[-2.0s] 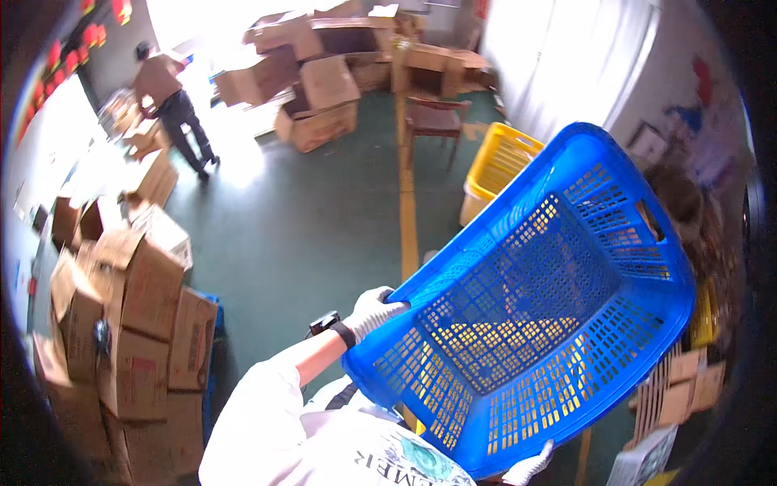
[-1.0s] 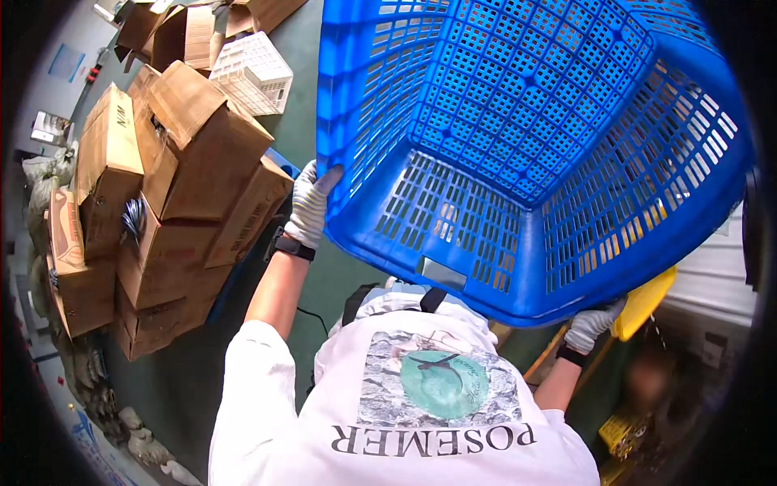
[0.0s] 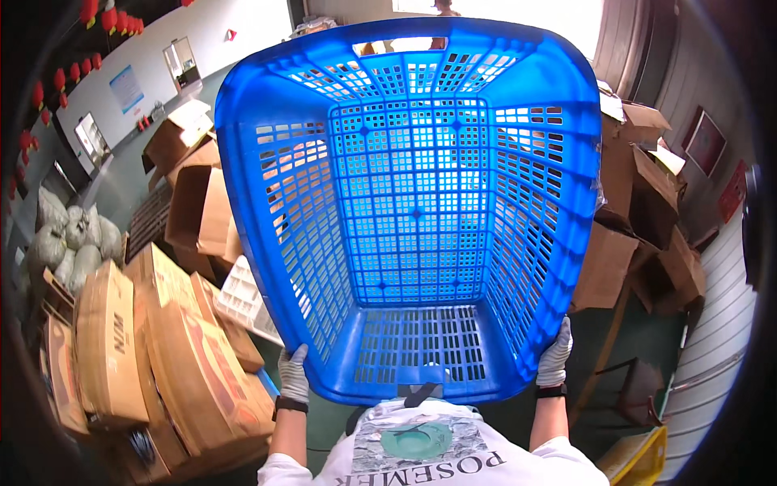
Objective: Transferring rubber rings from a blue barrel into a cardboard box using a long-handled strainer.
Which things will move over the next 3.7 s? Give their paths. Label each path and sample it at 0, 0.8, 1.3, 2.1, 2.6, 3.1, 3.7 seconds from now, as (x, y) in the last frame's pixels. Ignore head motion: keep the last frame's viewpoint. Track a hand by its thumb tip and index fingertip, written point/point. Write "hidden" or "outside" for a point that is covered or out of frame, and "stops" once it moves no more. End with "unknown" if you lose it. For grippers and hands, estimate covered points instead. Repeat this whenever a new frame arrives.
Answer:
blue plastic basket: (415, 213) (413, 218) (427, 209) (397, 223) (399, 227) (405, 215) (404, 211)
left hand: (305, 347)/(301, 339) (303, 351)/(297, 341) (307, 360)/(300, 350) (298, 346)/(292, 340) (307, 346)/(301, 342) (319, 334)/(313, 330) (320, 321)/(312, 314)
right hand: (569, 320)/(552, 312) (565, 325)/(548, 313) (590, 321)/(571, 310) (556, 332)/(543, 316) (564, 320)/(551, 309) (566, 307)/(554, 299) (565, 299)/(551, 295)

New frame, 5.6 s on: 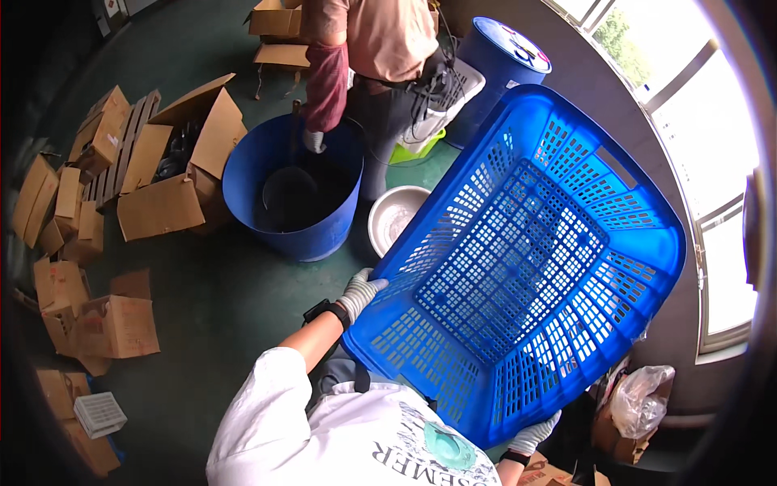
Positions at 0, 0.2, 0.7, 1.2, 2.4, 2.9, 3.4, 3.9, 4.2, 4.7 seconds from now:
blue plastic basket: (512, 265) (513, 266) (495, 317) (429, 295) (431, 291) (425, 308) (429, 284) (424, 297) (429, 294) (420, 289)
left hand: (387, 281)/(384, 273) (387, 279)/(384, 271) (374, 301)/(372, 293) (335, 321)/(336, 318) (327, 382)/(317, 371) (331, 382)/(328, 377) (334, 372)/(329, 367) (325, 368)/(321, 362) (325, 374)/(320, 366) (280, 399)/(280, 393)
right hand: (560, 411)/(550, 394) (560, 410)/(550, 392) (547, 427)/(541, 409) (536, 348)/(525, 346) (495, 380)/(501, 378) (507, 375)/(509, 374) (505, 389)/(521, 385) (490, 397)/(497, 395) (483, 402)/(491, 399) (402, 425)/(405, 419)

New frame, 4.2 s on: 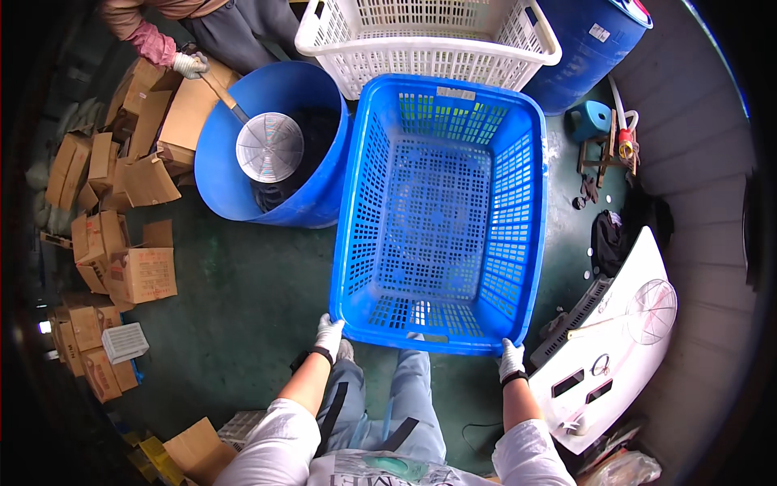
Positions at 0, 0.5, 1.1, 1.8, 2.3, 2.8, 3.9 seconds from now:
left hand: (338, 321)/(332, 314) (293, 351)/(292, 345) (214, 362)/(216, 360) (174, 331)/(177, 331) (154, 270)/(153, 273) (208, 190)/(214, 189) (352, 257)/(354, 252)
right hand: (502, 340)/(509, 338) (420, 369)/(424, 363) (365, 370)/(372, 365) (245, 210)/(251, 206) (227, 269)/(235, 265) (262, 356)/(263, 355) (432, 374)/(431, 371)

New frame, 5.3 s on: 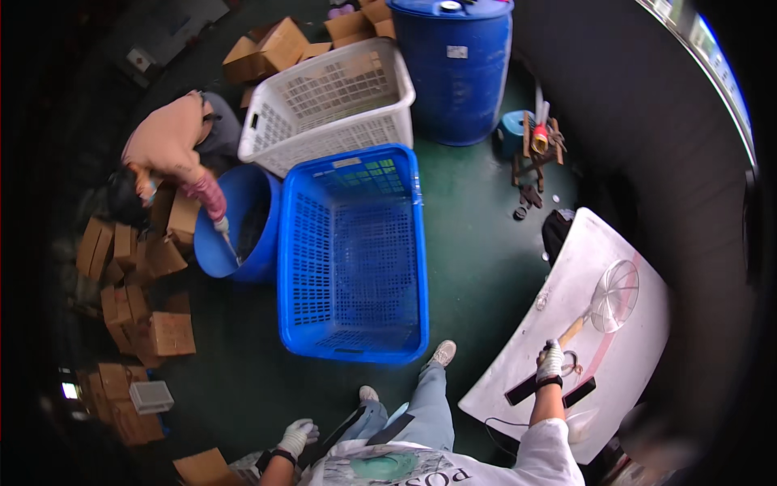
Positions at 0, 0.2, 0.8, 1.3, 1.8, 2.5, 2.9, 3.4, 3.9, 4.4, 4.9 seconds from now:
wire strainer with wooden handle: (595, 311) (572, 319) (270, 364) (220, 374) (190, 329) (172, 306) (175, 306) (179, 313) (181, 316) stops
left hand: (309, 425)/(310, 422) (324, 415)/(325, 412) (315, 442)/(319, 440) (312, 451)/(313, 451) (266, 422)/(267, 425) (197, 347)/(201, 347) (199, 348)/(202, 347) (197, 343)/(202, 342) (198, 347)/(202, 346) stops
right hand: (544, 339)/(545, 345) (534, 364)/(534, 371) (363, 436)/(366, 425) (294, 398)/(294, 388) (235, 361)/(242, 352) (207, 373)/(217, 369) (210, 377)/(223, 373) (218, 388)/(228, 383) (223, 393)/(234, 389) (225, 394)/(238, 392) (225, 395)/(240, 394)

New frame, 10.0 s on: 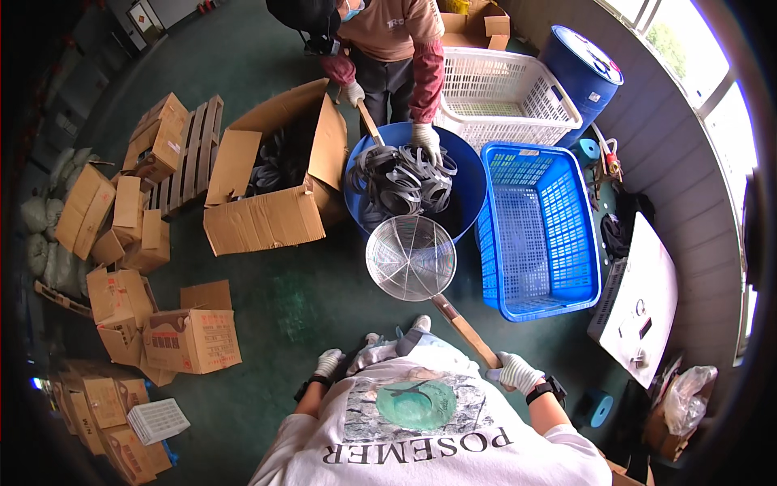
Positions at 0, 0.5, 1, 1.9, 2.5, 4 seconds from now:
wire strainer with wooden handle: (436, 295) (441, 295) (440, 295) (440, 294) (439, 294) (460, 197)
right hand: (488, 376)/(492, 367) (496, 377)/(501, 368) (495, 377)/(500, 369) (493, 378)/(499, 370) (494, 377)/(500, 369) (494, 243)/(493, 245)

